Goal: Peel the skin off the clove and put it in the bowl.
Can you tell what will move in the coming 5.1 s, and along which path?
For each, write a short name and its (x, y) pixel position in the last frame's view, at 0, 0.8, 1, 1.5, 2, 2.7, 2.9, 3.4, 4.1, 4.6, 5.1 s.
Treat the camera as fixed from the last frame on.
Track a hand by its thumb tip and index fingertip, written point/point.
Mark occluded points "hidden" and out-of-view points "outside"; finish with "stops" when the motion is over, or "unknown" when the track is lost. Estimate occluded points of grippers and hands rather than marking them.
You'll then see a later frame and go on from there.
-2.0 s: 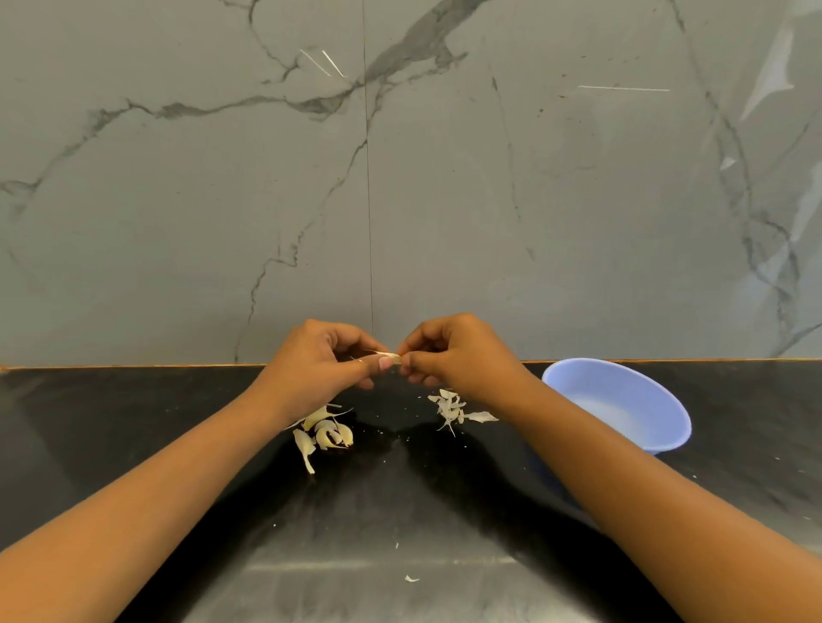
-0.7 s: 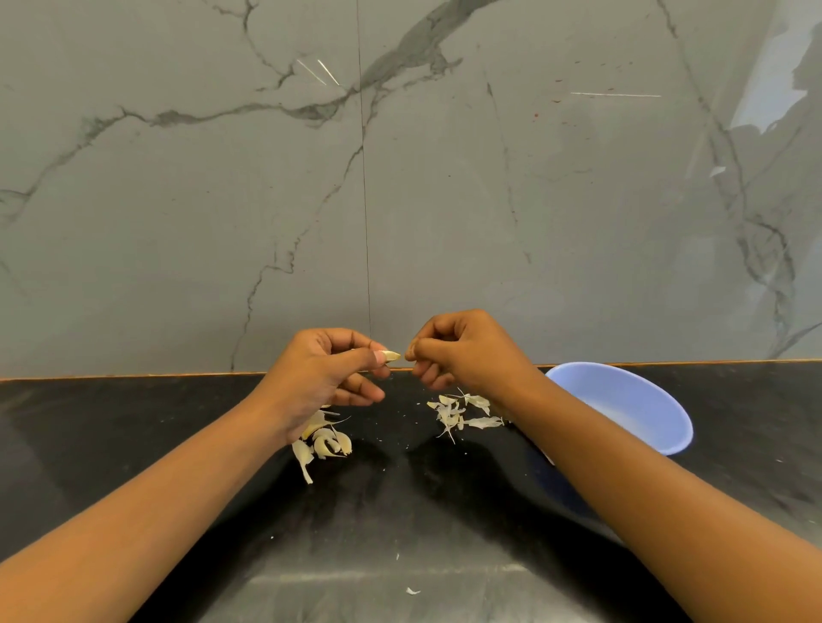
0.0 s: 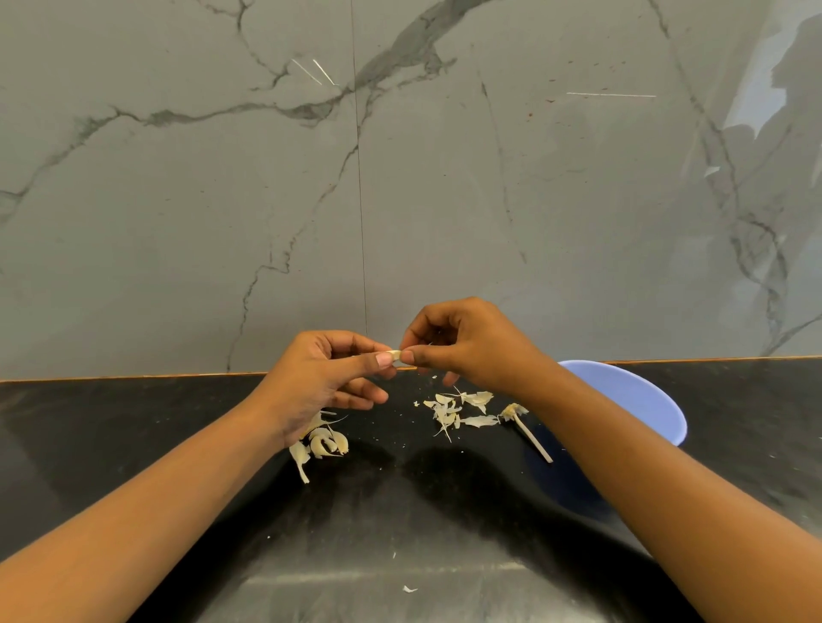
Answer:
left hand: (390, 358)/(395, 355) (395, 366)/(398, 354) (399, 362)/(398, 350) (394, 367)/(402, 340) (382, 363)/(389, 346) (377, 339)/(383, 348) (377, 347)/(383, 355) (388, 364)/(393, 369) (377, 348)/(383, 347) stops
right hand: (399, 352)/(401, 349) (402, 354)/(401, 364) (403, 350)/(400, 361) (405, 348)/(402, 365) (402, 342)/(401, 360) (392, 339)/(393, 341) (393, 342)/(393, 346) (411, 321)/(411, 325) (397, 357)/(397, 352) (397, 346)/(394, 348) (398, 348)/(400, 350)

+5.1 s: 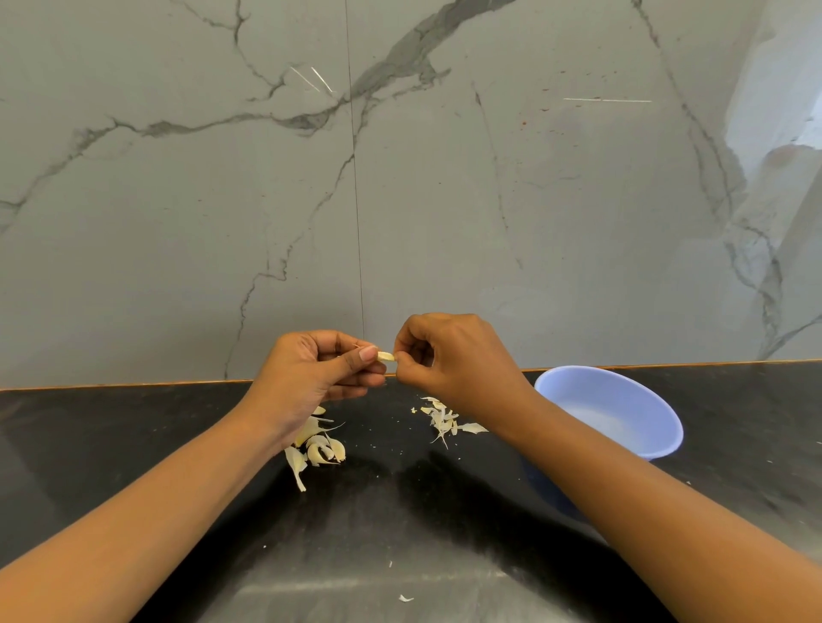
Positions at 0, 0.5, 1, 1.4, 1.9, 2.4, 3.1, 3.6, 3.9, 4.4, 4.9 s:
small pale garlic clove: (385, 356) (392, 372) (391, 378) (387, 362) (384, 353) (382, 345) (381, 346) (369, 339) (376, 347) (387, 355) (393, 363)
left hand: (372, 351)/(380, 352) (382, 366)/(390, 363) (381, 375)/(388, 367) (377, 360)/(384, 351) (371, 350)/(377, 345) (369, 345)/(372, 341) (369, 342)/(377, 351) (358, 335)/(368, 349) (367, 341)/(377, 356) (374, 346)/(383, 360) (382, 354)/(388, 367)
right hand: (394, 355)/(397, 356) (395, 348)/(400, 348) (441, 372)/(440, 379) (406, 371)/(406, 367) (390, 354)/(387, 360) (389, 348)/(385, 355) (389, 355)/(386, 362) (421, 368)/(416, 384) (444, 378)/(456, 388) (440, 348)/(424, 354) (400, 357)/(396, 351)

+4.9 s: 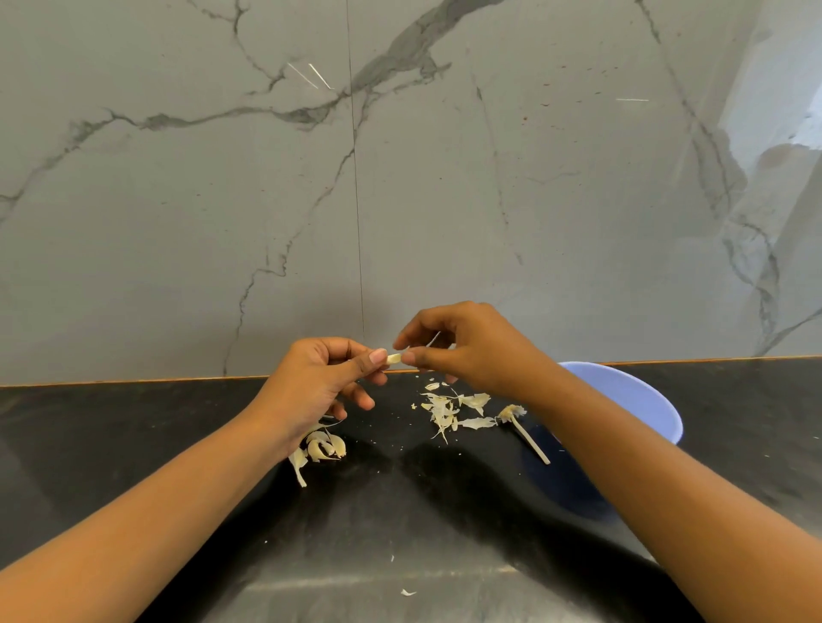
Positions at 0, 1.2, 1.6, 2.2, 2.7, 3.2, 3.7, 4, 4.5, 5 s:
small pale garlic clove: (393, 358) (395, 372) (394, 376) (389, 355) (395, 353) (396, 365) (392, 368) (394, 368) (393, 370) (389, 359)
left hand: (383, 349)/(388, 363) (390, 363)/(398, 366) (389, 368)/(396, 363) (379, 352)/(384, 342) (382, 356)/(385, 348) (390, 367)/(397, 359) (384, 365)/(390, 363) (391, 368)/(390, 366) (386, 366)/(389, 367) (378, 349)/(387, 351)
right hand: (401, 352)/(396, 347) (402, 352)/(405, 360) (435, 356)/(437, 361) (402, 354)/(400, 360) (403, 354)/(398, 365) (401, 362)/(401, 376) (399, 366)/(397, 379) (397, 366)/(396, 380) (394, 367)/(393, 379) (395, 359)/(394, 366)

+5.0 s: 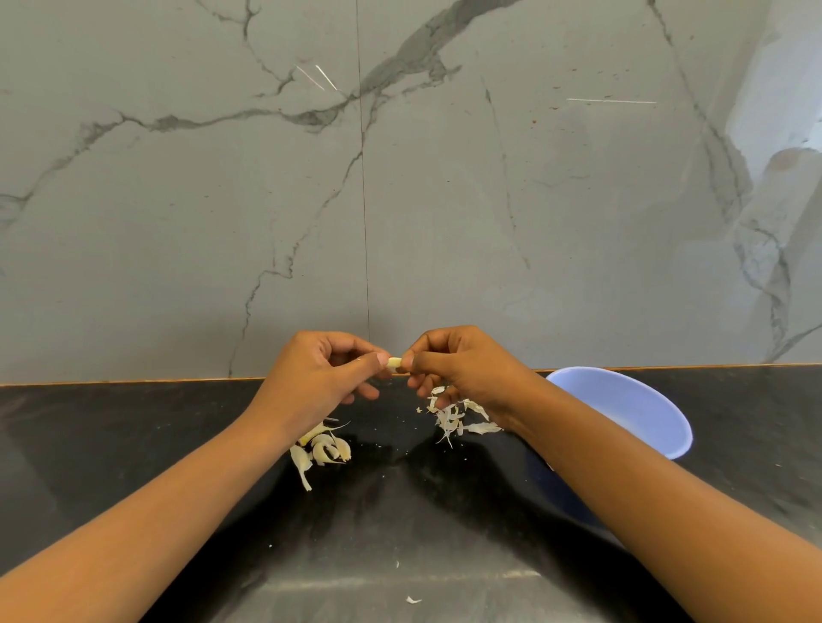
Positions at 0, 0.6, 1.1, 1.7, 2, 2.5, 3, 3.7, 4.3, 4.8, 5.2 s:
right hand: (401, 362)/(400, 369) (401, 348)/(397, 358) (415, 339)/(419, 345) (401, 351)/(404, 360) (425, 351)/(441, 352) (434, 350)/(440, 356) (398, 351)/(402, 350) (397, 350)/(401, 352) (389, 354)/(396, 355) (383, 354)/(390, 355) (392, 351)/(388, 351)

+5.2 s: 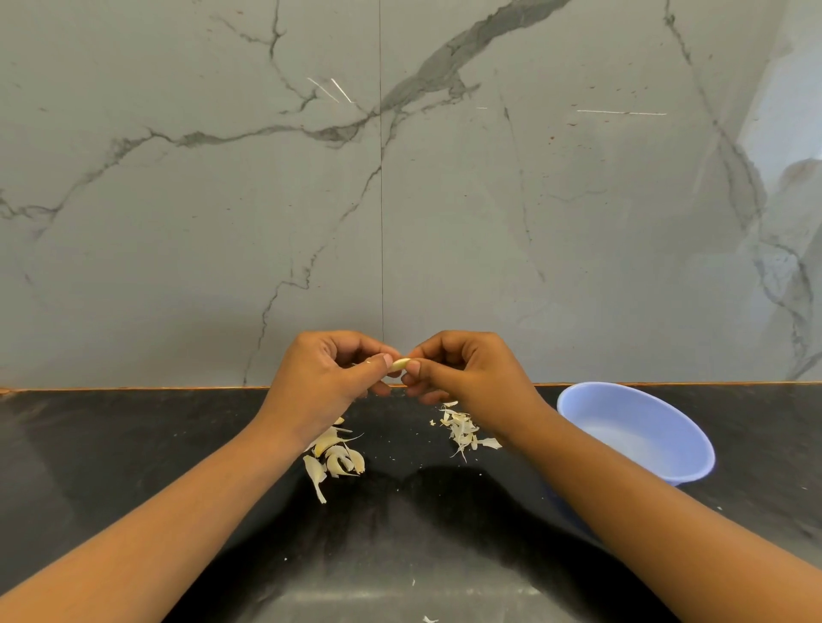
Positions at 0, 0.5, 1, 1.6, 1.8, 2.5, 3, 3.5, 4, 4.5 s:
small pale garlic clove: (401, 365) (405, 368) (404, 380) (404, 374) (403, 373) (402, 365) (402, 346) (411, 360) stops
left hand: (391, 357)/(399, 356) (405, 365)/(405, 365) (408, 374)/(404, 378) (406, 366)/(398, 370) (398, 366)/(394, 370) (392, 366)/(398, 365) (397, 358)/(402, 362) (397, 366)/(404, 369) (403, 366)/(403, 364) (401, 360)/(401, 360)
right hand: (408, 364)/(404, 364) (412, 363)/(409, 365) (406, 374)/(407, 374) (408, 370)/(406, 369) (406, 369)/(404, 367) (409, 361)/(405, 355) (423, 343)/(410, 340) (414, 361)/(410, 359) (414, 359)/(411, 364) (412, 354)/(409, 360)

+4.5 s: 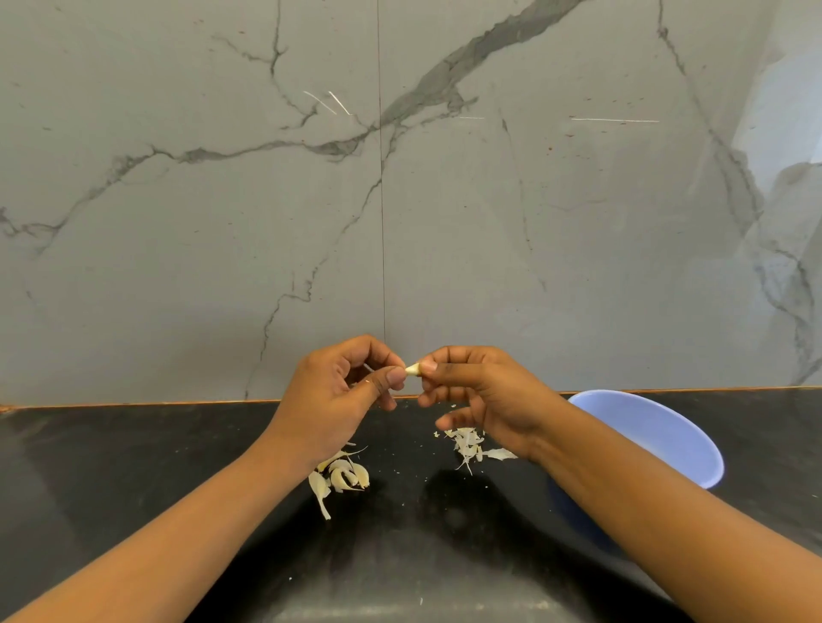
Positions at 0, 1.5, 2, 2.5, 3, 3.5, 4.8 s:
small pale garlic clove: (414, 369) (419, 375) (418, 374) (448, 354) (429, 357) (411, 363) (409, 370)
left hand: (405, 372)/(404, 372) (408, 376)/(412, 380) (406, 377)/(406, 382) (426, 396)/(431, 389) (410, 364)/(414, 371) (408, 368)/(409, 364) (400, 373)/(405, 373)
right hand: (416, 365)/(413, 371) (422, 373)/(414, 377) (422, 373)/(422, 373) (452, 350)/(450, 352) (437, 357)/(437, 353) (414, 365)/(423, 362) (407, 376)/(422, 379)

